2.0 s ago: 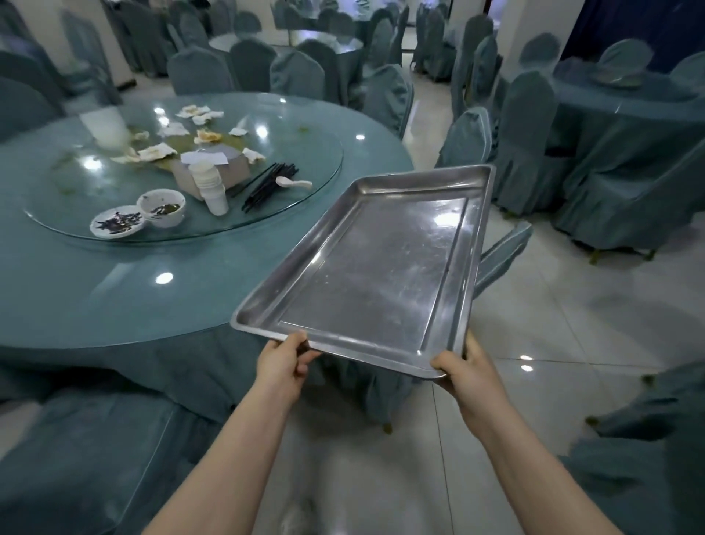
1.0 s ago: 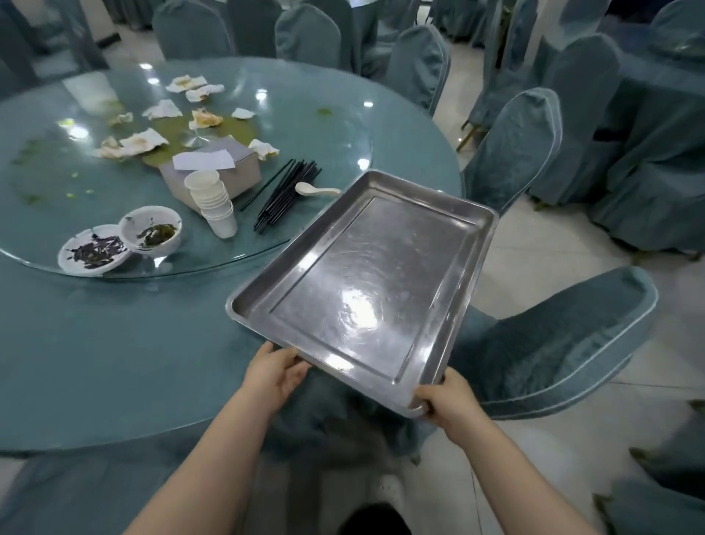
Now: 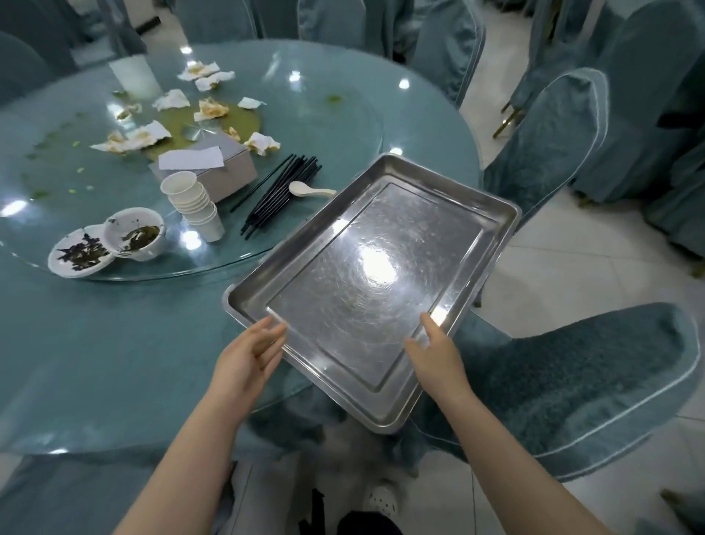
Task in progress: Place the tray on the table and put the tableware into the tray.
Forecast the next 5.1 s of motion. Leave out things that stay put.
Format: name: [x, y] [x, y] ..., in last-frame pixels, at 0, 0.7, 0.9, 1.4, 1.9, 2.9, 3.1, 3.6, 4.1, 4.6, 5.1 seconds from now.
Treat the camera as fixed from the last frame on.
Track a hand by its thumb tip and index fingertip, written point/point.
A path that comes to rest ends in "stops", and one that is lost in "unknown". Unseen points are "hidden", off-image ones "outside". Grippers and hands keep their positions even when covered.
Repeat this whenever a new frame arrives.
white bowl with leftovers: [134, 234] [134, 234] [134, 234] [134, 234] [140, 241] [274, 282] [275, 289] [269, 297] stops
stack of white paper cups: [194, 206] [194, 206] [194, 206] [194, 206] [200, 198] [372, 270] [368, 273] [335, 246] [314, 238] stops
left hand: [271, 332]/[276, 318] [134, 304]/[149, 295] [115, 286]/[127, 278] [115, 248]/[124, 253] [127, 258]/[135, 244] [248, 281]/[257, 278] [253, 289]/[259, 285] [219, 282]/[222, 282] [170, 278]/[179, 278] [102, 280]/[110, 280] [72, 272]/[71, 278]
right hand: [405, 335]/[420, 306] [285, 280]/[296, 259] [239, 263]/[254, 240] [193, 231]/[222, 200] [182, 216]/[198, 199] [358, 272]/[373, 262] [355, 273]/[367, 266] [326, 237]/[335, 241] [312, 243]/[321, 238] [242, 229]/[249, 218] [224, 227]/[232, 218]

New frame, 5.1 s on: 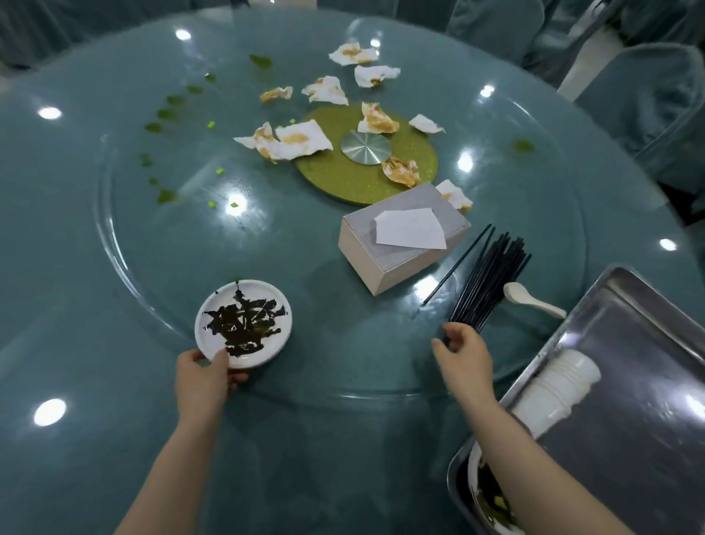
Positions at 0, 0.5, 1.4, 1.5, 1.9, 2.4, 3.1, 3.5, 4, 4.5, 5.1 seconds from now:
small white plate with scraps: [243, 323] [369, 351] [612, 453] [603, 449] [590, 443] stops
white soup spoon: [529, 298] [529, 298] [529, 298] [529, 298] [529, 298] [525, 298] [512, 291] stops
bunch of black chopsticks: [485, 281] [485, 281] [485, 281] [485, 281] [485, 281] [485, 281] [491, 268] [480, 280] [483, 279] [482, 275] [481, 271]
left hand: [222, 351]/[213, 350] [328, 367]/[336, 333] [495, 420]/[499, 401] [496, 417]/[501, 401] [492, 391]/[500, 381] [480, 317]/[483, 304] [480, 297]/[466, 254] [472, 302]/[466, 277] [472, 303]/[453, 278] [468, 301]/[452, 279] [460, 301]/[448, 282]
right hand: [435, 340]/[442, 326] [447, 346]/[428, 347] [662, 499]/[650, 491] [649, 494]/[638, 490] [661, 449]/[655, 428] [555, 322]/[553, 305] [535, 295]/[527, 297] stops

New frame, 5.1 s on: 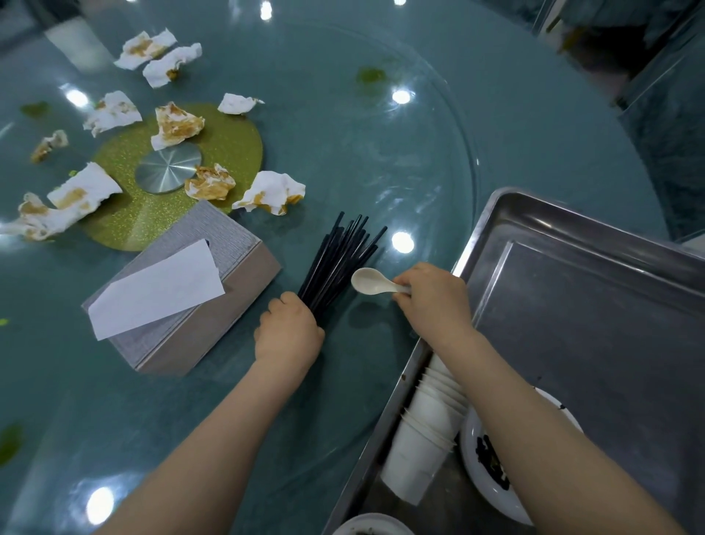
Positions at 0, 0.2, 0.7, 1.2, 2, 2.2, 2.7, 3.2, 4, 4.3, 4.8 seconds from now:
white soup spoon: [377, 282] [379, 278] [454, 311] [508, 447] hidden hidden hidden [520, 445] stops
bunch of black chopsticks: [328, 276] [330, 279] [327, 304] [405, 357] [621, 453] [596, 441] [574, 373] [559, 338] [567, 330] [557, 323] [550, 314]
left hand: [311, 326]/[289, 308] [308, 324]/[286, 309] [295, 349]/[277, 349] [367, 418]/[344, 427] outside outside/[604, 521] [581, 470]/[544, 429] [557, 372]/[523, 341] [445, 320]/[425, 307] [413, 330]/[398, 319] [336, 414]/[334, 393]
right hand: [392, 283]/[391, 284] [395, 285]/[392, 289] [458, 329]/[454, 327] [525, 475]/[525, 447] [598, 483]/[577, 467] [598, 464]/[595, 467] [571, 366]/[569, 373] [602, 309]/[609, 312] [593, 314]/[601, 311] [589, 327]/[579, 316] [589, 381]/[562, 370]

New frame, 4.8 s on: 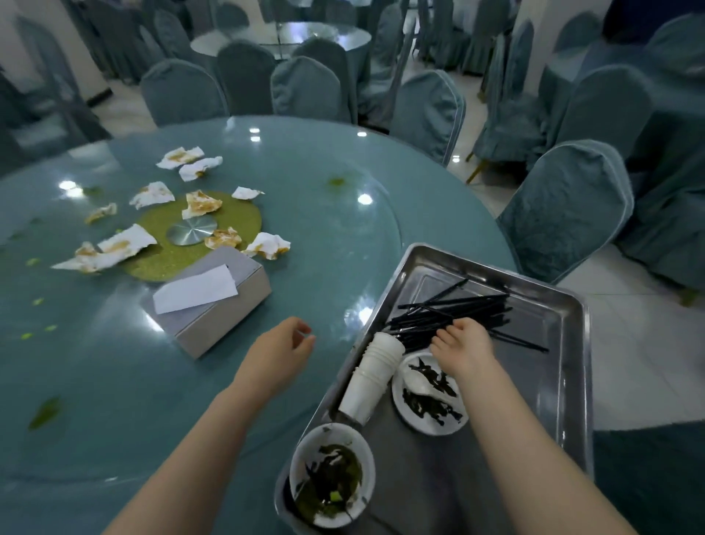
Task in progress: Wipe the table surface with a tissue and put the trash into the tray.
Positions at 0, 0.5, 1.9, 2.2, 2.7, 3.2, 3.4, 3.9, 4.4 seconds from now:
large stained tissue: [110, 249] [110, 249] [110, 249] [110, 249] [110, 249] [110, 249] [110, 249] [110, 249] [166, 274]
left hand: [310, 333]/[309, 329] [133, 420]/[136, 408] [159, 420]/[133, 366] [162, 403]/[152, 368] [181, 383]/[183, 352] [166, 345]/[170, 324] [136, 335]/[138, 316] [78, 325]/[66, 303] [101, 314]/[65, 296]
right hand: [449, 325]/[444, 332] [314, 368]/[310, 360] [193, 325]/[197, 301] [196, 316]/[207, 302] [185, 333]/[173, 326] [231, 339]/[236, 321] [222, 327]/[230, 321] [126, 310]/[137, 276] [139, 296]/[153, 266]

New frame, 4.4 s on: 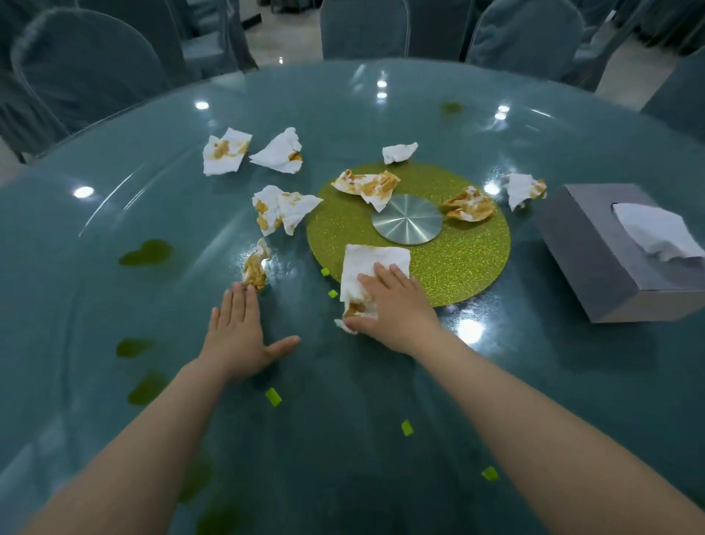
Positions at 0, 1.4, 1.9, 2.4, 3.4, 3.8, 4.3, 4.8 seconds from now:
large stained tissue: [367, 281] [327, 307] [315, 334] [340, 359] [455, 352] [512, 428] [518, 496] [690, 481]
left hand: [299, 338]/[247, 283] [325, 365]/[259, 304] [349, 401]/[281, 327] [343, 410]/[292, 335] [320, 387]/[278, 323] [311, 381]/[274, 319] [313, 380]/[277, 320] [313, 375]/[274, 321]
right hand: [345, 317]/[361, 270] [363, 308]/[341, 300] [355, 329]/[336, 317] [374, 357]/[351, 350] [464, 346]/[446, 327] [474, 390]/[471, 391] [476, 439]/[464, 415] [585, 429]/[574, 414]

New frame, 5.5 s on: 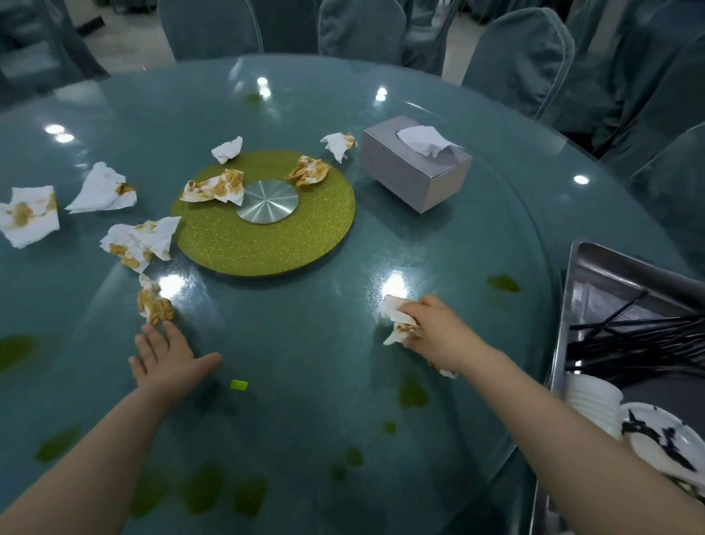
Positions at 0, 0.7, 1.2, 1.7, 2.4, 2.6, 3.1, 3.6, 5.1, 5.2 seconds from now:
large stained tissue: [402, 321] [407, 304] [300, 370] [347, 347] [410, 307] [418, 294] [483, 269] outside outside outside
green vegetable scrap: [239, 385] [239, 385] [239, 385] [239, 385] [408, 324] [421, 320] [518, 372] outside hidden hidden
left hand: [218, 357]/[162, 324] [255, 351]/[193, 329] [249, 360]/[223, 327] [299, 366]/[266, 335] [404, 329]/[402, 324] [412, 325]/[412, 319] [425, 327]/[427, 327] [634, 449]/[660, 453] [455, 404]/[467, 395] [427, 385]/[438, 375]
right hand: [404, 337]/[394, 323] [425, 307]/[412, 307] [318, 370]/[306, 364] [362, 352]/[353, 335] [426, 306]/[424, 303] [430, 297]/[433, 293] [485, 283]/[503, 285] outside [520, 368]/[515, 354] [497, 340]/[493, 331]

